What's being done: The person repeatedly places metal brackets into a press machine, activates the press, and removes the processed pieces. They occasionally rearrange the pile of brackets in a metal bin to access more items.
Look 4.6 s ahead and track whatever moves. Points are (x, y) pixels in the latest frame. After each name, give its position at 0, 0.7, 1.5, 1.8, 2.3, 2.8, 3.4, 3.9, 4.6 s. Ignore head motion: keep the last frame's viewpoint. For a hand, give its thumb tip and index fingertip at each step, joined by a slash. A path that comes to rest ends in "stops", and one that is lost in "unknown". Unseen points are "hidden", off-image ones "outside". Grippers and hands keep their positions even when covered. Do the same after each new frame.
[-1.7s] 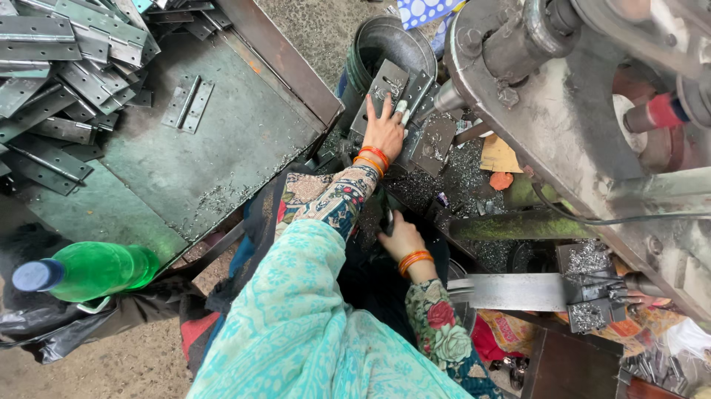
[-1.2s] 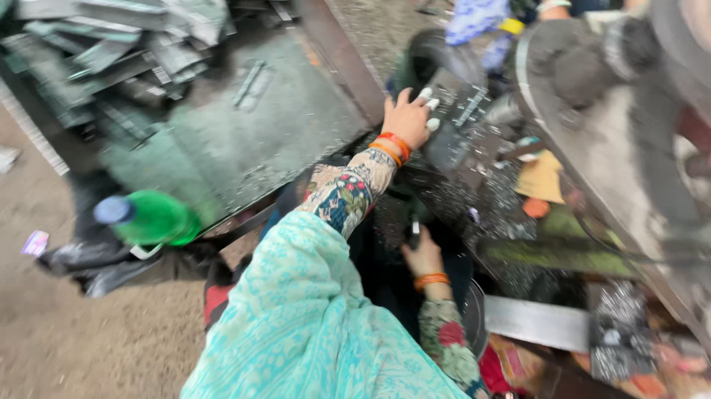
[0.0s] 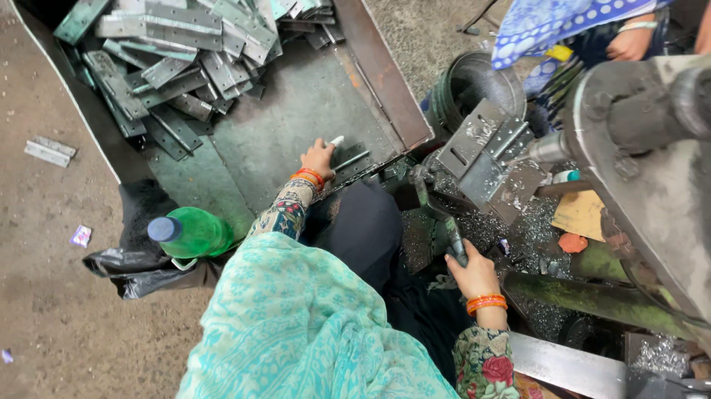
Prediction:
steel hinge with holes: (510, 141) (510, 141) (510, 141) (522, 125) (525, 117) (521, 106) hidden hidden hidden
steel hinge with holes: (348, 162) (420, 132) (500, 175) (508, 166) (506, 154) (507, 142) (512, 143) (515, 127) (498, 172)
cloth-wrapped lever handle: (454, 238) (454, 239) (456, 236) (446, 246) (453, 237) (434, 244) (426, 252) (433, 242) (439, 247)
left hand: (329, 169)/(335, 147) (389, 129)/(392, 96) (456, 200)/(462, 181) (461, 190)/(477, 168) (464, 176)/(463, 168) (469, 167)/(466, 162) (474, 166)/(471, 157) (480, 154)/(475, 142) (449, 202)/(439, 192)
right hand: (447, 257)/(464, 239) (442, 254)/(460, 236) (444, 251)/(463, 231) (431, 260)/(454, 241) (440, 249)/(458, 233) (420, 256)/(442, 240) (409, 262)/(433, 247) (420, 254)/(442, 234) (430, 260)/(446, 243)

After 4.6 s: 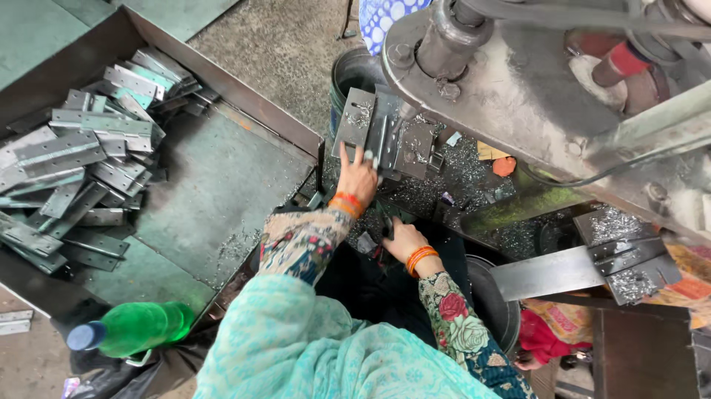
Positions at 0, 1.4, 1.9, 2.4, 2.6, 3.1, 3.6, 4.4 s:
steel hinge with holes: (384, 139) (399, 163) (400, 144) (397, 137) (396, 136) (395, 134) (391, 122) (394, 119)
cloth-wrapped lever handle: (386, 224) (407, 246) (401, 223) (399, 222) (392, 242) (392, 229) (391, 217) (388, 227)
left hand: (377, 181)/(367, 176) (379, 156)/(369, 140) (388, 175)/(387, 164) (386, 164)/(385, 156) (392, 160)/(386, 153) (388, 160)/(385, 151) (386, 148)/(384, 143) (389, 146)/(384, 142)
right hand: (384, 239)/(394, 218) (412, 193)/(412, 179) (396, 243)/(413, 214) (394, 243)/(406, 221) (388, 251)/(400, 228) (387, 246)/(402, 224) (387, 233)/(398, 214) (385, 239)/(395, 218)

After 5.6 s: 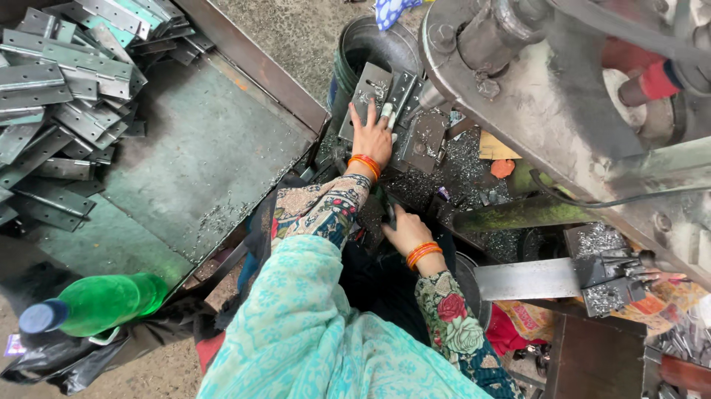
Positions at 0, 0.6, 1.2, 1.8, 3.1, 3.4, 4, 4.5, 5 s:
steel hinge with holes: (402, 99) (419, 104) stops
cloth-wrapped lever handle: (390, 214) (383, 225) (433, 238) (433, 238) (433, 238) (433, 238) hidden hidden hidden
two-pronged wire rake: hidden hidden hidden hidden (410, 158) (237, 88) (155, 5) (156, 14) (157, 23)
pile of steel hinges: (67, 89) (67, 89) (67, 89) (67, 89) (67, 89) (67, 89) (67, 89) (82, 119) (81, 113)
left hand: (396, 135)/(388, 126) (388, 131)/(381, 112) (334, 133)/(333, 107) (323, 126)/(314, 105) (206, 271)/(157, 238) outside (35, 247)/outside (30, 233)/outside (37, 238)/outside
right hand: (385, 226)/(396, 208) (375, 238)/(392, 215) (524, 309)/(545, 295) (708, 392)/outside (504, 243)/(489, 203) (318, 132)/(298, 99) (208, 48)/(195, 21) (209, 47)/(204, 30) (215, 78)/(198, 50)

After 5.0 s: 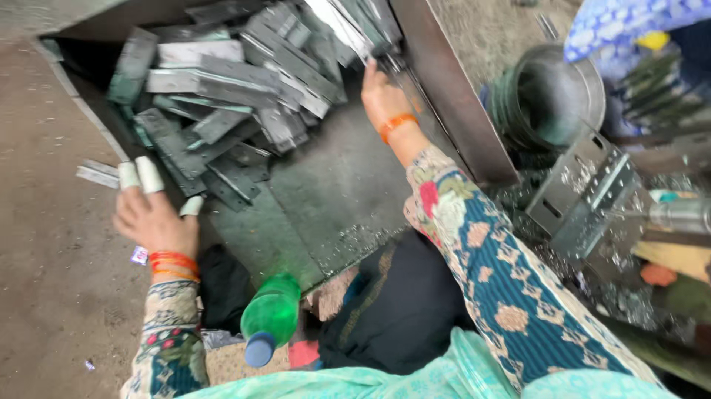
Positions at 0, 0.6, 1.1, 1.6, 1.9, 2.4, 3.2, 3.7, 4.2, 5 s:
two-pronged wire rake: (350, 28) (387, 148) (383, 51) (342, 35) (364, 80) (397, 158) (354, 21) (367, 103) (308, 33) (364, 138)
pile of steel hinges: (244, 89) (272, 125) (270, 133) (279, 128) (277, 127) (280, 150) (279, 142) (274, 144) (285, 134) (296, 150)
left hand: (198, 205)/(143, 175) (200, 206)/(154, 179) (205, 212)/(158, 183) (209, 213)/(163, 182) (205, 213)/(167, 191) (202, 217)/(152, 190) (209, 217)/(156, 186) (207, 216)/(152, 186) (211, 217)/(159, 188) (204, 215)/(166, 193)
right hand: (379, 91)/(376, 62) (435, 206)/(426, 174) (421, 109)/(417, 77) (371, 86)/(370, 61) (397, 141)/(393, 113) (454, 223)/(439, 190) (368, 66)/(371, 55) (410, 157)/(401, 124) (336, 90)/(334, 62) (418, 194)/(402, 164)

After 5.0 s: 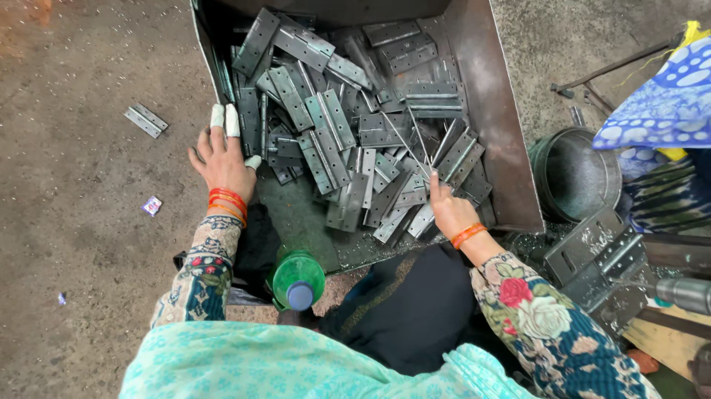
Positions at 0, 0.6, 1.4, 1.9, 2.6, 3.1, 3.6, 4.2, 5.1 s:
two-pronged wire rake: (411, 142) (414, 63) (426, 134) (420, 166) (429, 79) (435, 150) (510, 125) (501, 143) (521, 140)
pile of steel hinges: (350, 133) (341, 132) (347, 138) (351, 138) (347, 141) (356, 130) (376, 133) stops
left hand: (253, 162)/(232, 130) (259, 162)/(231, 122) (255, 161)/(231, 122) (258, 159)/(234, 124) (252, 166)/(234, 127) (259, 148)/(239, 111) (266, 151)/(241, 109) (261, 151)/(238, 113) (259, 152)/(232, 107)
right hand: (443, 204)/(437, 173) (441, 124)/(439, 93) (450, 189)/(445, 160) (456, 228)/(450, 195) (447, 131)/(448, 106) (456, 210)/(454, 184) (523, 193)/(529, 183) (532, 189)/(531, 190) (533, 216)/(540, 203)

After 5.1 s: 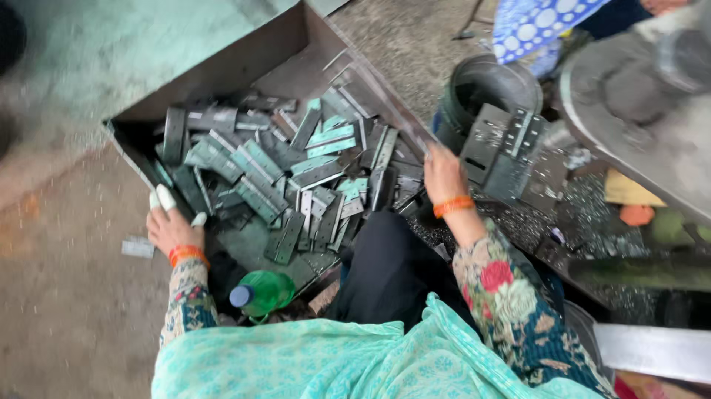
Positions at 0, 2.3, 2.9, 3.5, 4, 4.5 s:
cloth-wrapped lever handle: hidden (522, 267) (522, 267) (522, 253) (507, 254) (512, 245)
steel hinge with holes: (381, 188) (381, 188) (386, 181) (430, 139) (487, 174) (498, 169)
left hand: (204, 218)/(161, 194) (369, 214)/(368, 194) (376, 210)/(380, 199) (414, 141)/(407, 132) (483, 203)/(467, 187) (488, 191)/(490, 179)

